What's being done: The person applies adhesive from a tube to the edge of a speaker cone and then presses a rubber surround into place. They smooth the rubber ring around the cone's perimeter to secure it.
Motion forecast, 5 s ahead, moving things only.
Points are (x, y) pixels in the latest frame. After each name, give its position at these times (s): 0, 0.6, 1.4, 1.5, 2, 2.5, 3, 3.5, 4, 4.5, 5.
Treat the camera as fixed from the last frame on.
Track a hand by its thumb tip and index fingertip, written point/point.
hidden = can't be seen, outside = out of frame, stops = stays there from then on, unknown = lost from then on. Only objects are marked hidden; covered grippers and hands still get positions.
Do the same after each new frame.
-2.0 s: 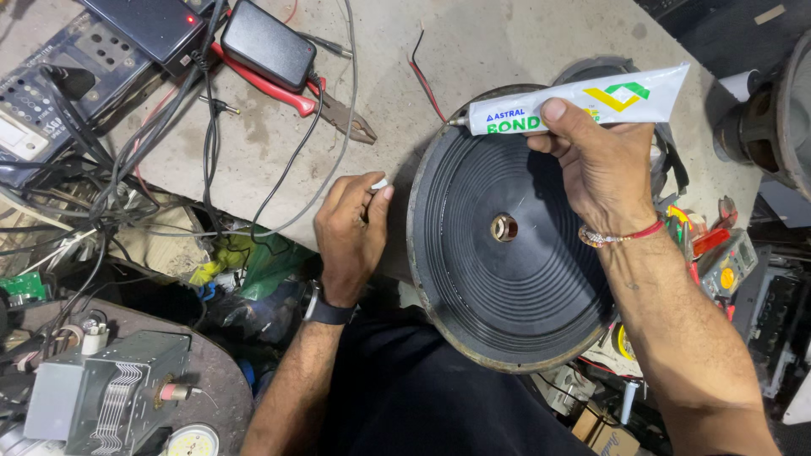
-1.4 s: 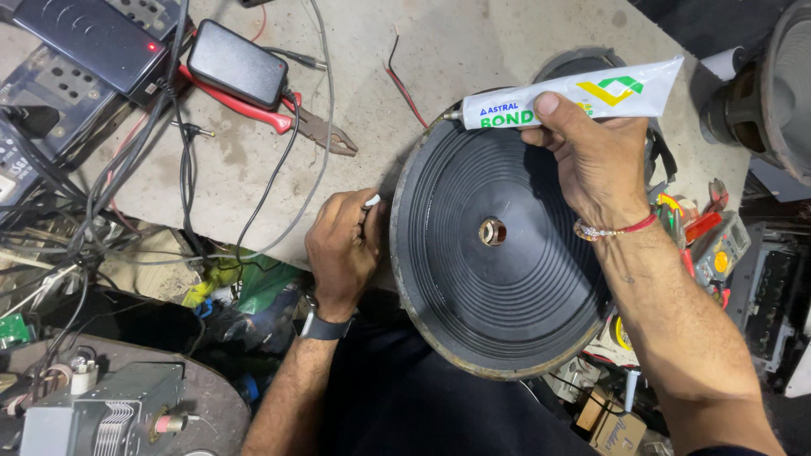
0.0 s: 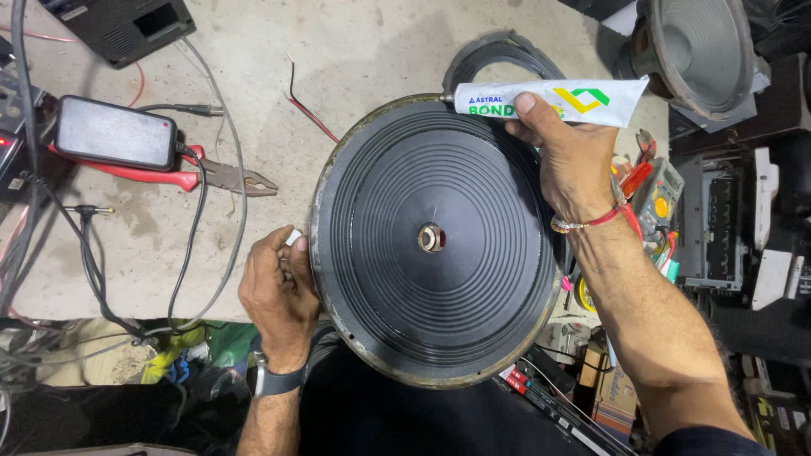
white Astral Bond adhesive tube: (547, 101) (577, 112) (633, 140) (637, 142) (666, 180) (677, 235) (689, 266) (689, 283) (694, 290) (700, 322) (685, 349)
left hand: (303, 238)/(287, 227) (300, 238)/(286, 228) (338, 242)/(301, 218) (337, 244)/(302, 218) (337, 238)/(302, 220) (350, 245)/(316, 235) (359, 251)/(315, 242) (354, 258)/(305, 235) (353, 256)/(307, 236) (347, 250)/(308, 230) (336, 256)/(319, 247)
right hand: (529, 99)/(537, 89) (561, 110)/(569, 100) (612, 134)/(616, 127) (616, 138)/(620, 131) (639, 179)/(648, 166) (647, 228)/(660, 221) (658, 261)/(670, 256) (652, 278)/(669, 275) (655, 285)/(671, 278) (660, 313)/(676, 307) (647, 345)/(664, 337)

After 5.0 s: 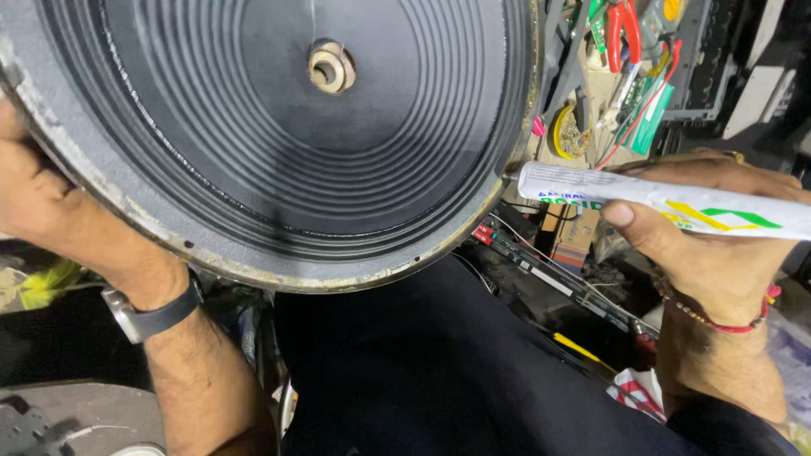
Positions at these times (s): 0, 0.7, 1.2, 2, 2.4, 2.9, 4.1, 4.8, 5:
white Astral Bond adhesive tube: (665, 205) (551, 151) (478, 198) (594, 52) (496, 138) (356, 246) outside hidden hidden
left hand: (110, 116)/(73, 104) (25, 330)/(14, 326) (309, 321)/(308, 317) (317, 317)/(318, 314) (322, 313)/(324, 309) (320, 316)/(325, 309) (307, 314)/(317, 307) (307, 302)/(308, 300) (302, 304)/(307, 299)
right hand: (610, 204)/(638, 190) (525, 203)/(517, 161) (475, 272)/(448, 240) (544, 144)/(529, 106) (476, 225)/(446, 191) (378, 313)/(326, 284) (116, 451)/(22, 416) outside outside

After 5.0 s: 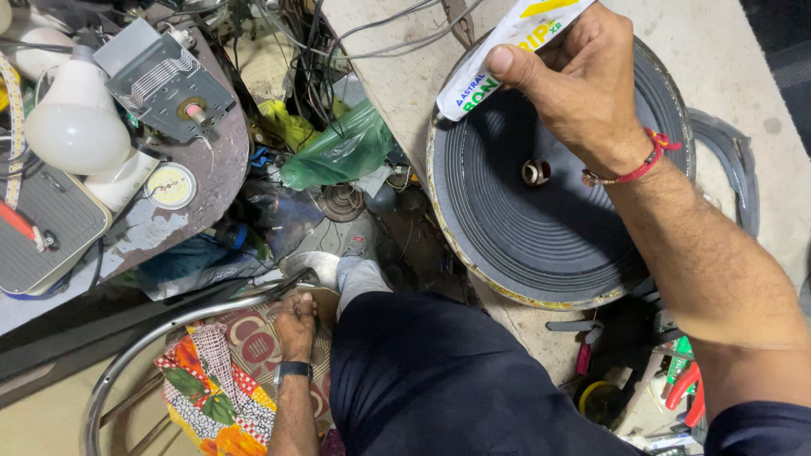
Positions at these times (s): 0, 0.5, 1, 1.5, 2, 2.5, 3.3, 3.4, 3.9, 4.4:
white Astral Bond adhesive tube: (526, 28) (551, 8) outside outside outside outside (581, 39) (578, 47) (573, 108) (578, 171)
left hand: (308, 293)/(310, 297) (310, 285)/(312, 292) (312, 287)/(314, 292) (323, 285)/(318, 287) (323, 285)/(319, 286) (318, 289)/(313, 289) (316, 294)/(312, 291) (316, 296)/(313, 293) (319, 304)/(314, 300) (320, 314)/(315, 309)
right hand: (500, 60)/(507, 42) (523, 30)/(533, 24) outside outside outside (588, 7)/outside (521, 68)/(534, 51) (518, 78)/(529, 71) (517, 137)/(526, 130) (523, 196)/(536, 185)

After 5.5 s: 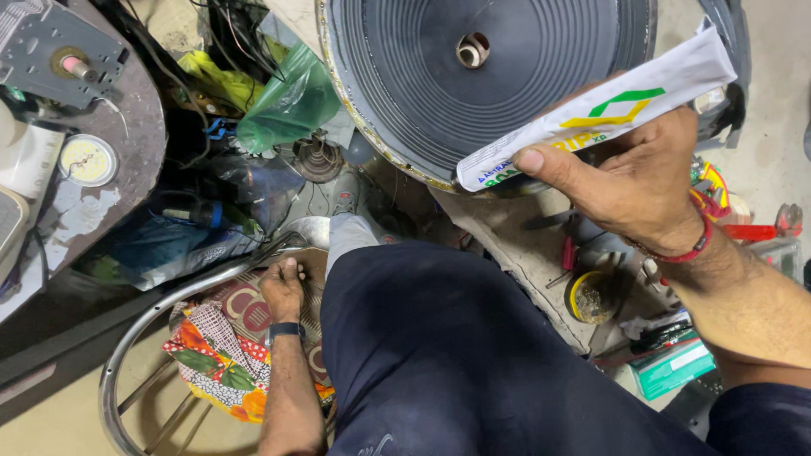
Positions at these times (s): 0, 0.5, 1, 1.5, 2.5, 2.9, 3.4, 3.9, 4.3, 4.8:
white Astral Bond adhesive tube: (596, 117) (667, 143) (731, 153) (767, 141) (716, 155) (788, 134) (791, 123) (809, 96) outside outside
left hand: (291, 257)/(296, 263) (299, 256)/(303, 261) (307, 255)/(310, 259) (309, 253)/(310, 257) (311, 256)/(312, 260) (313, 254)/(312, 259) (314, 250)/(314, 255) (315, 257)/(312, 253) stops
right hand: (525, 153)/(540, 133) (596, 173)/(608, 149) (662, 171)/(674, 158) (700, 148)/(714, 144) (647, 170)/(663, 163) (720, 142)/(730, 140) (728, 137)/(741, 128) (753, 101)/(761, 100) (760, 85)/(767, 83) (757, 50)/(768, 49)

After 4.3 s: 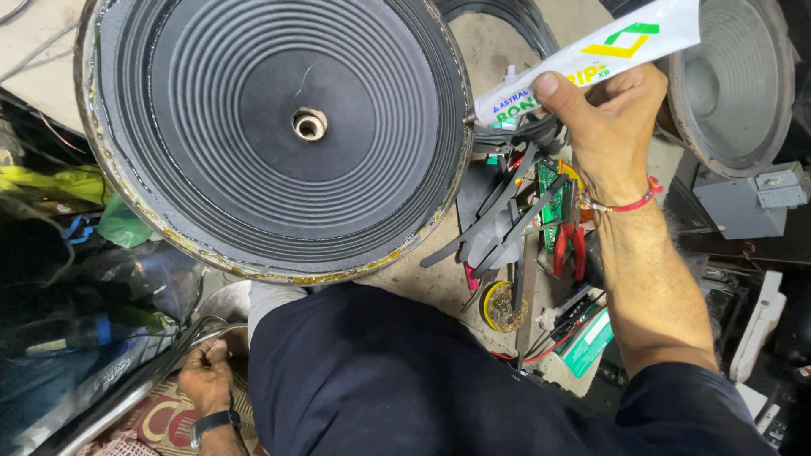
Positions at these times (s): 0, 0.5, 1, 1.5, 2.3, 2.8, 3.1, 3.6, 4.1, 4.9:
white Astral Bond adhesive tube: (587, 62) (578, 31) outside outside outside outside outside outside outside outside
left hand: (222, 337)/(217, 333) (219, 338)/(215, 334) (221, 331)/(215, 331) (216, 331)/(212, 329) (200, 335)/(193, 335) (178, 327)/(173, 324) (178, 326)/(172, 323) (180, 322)/(179, 320) stops
right hand: (546, 79)/(554, 72) (532, 46)/(544, 39) outside outside outside outside outside outside outside outside

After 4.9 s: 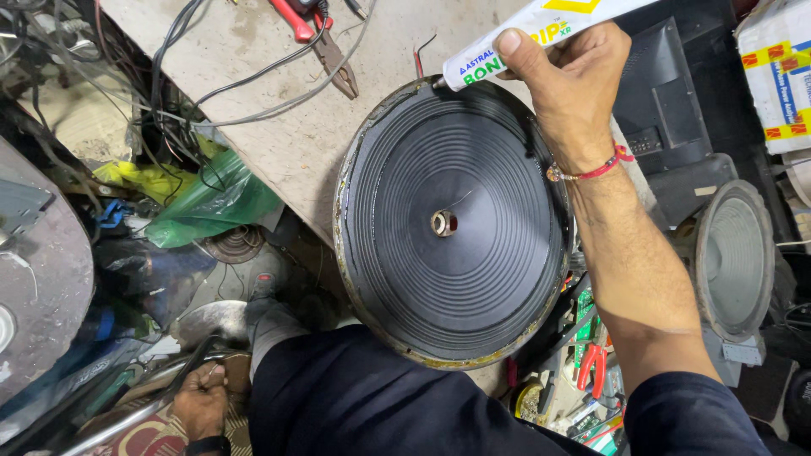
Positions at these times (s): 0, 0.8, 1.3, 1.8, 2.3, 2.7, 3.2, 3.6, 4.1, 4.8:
white Astral Bond adhesive tube: (545, 25) (588, 74) (592, 181) (496, 116) (497, 119) (482, 131) (496, 161) (515, 248) (560, 316) outside
small white tube cap: hidden hidden (326, 337) (219, 343) (179, 338) (178, 333) (213, 323) (358, 280) (443, 335) (665, 447)
left hand: (223, 357)/(214, 357) (200, 320)/(199, 313) (324, 343)/(325, 319) (213, 351)/(218, 334) (170, 349)/(176, 331) (172, 342)/(176, 324) (216, 335)/(200, 304) (337, 290)/(348, 281) (435, 344)/(430, 335) (646, 445)/(671, 435)
right hand: (507, 37)/(517, 27) (590, 71)/(563, 69) (577, 183)/(546, 164) (452, 122)/(454, 112) (451, 127)/(455, 116) (436, 143)/(434, 130) (466, 174)/(457, 164) (533, 253)/(501, 238) (566, 321)/(536, 299) outside/(703, 441)

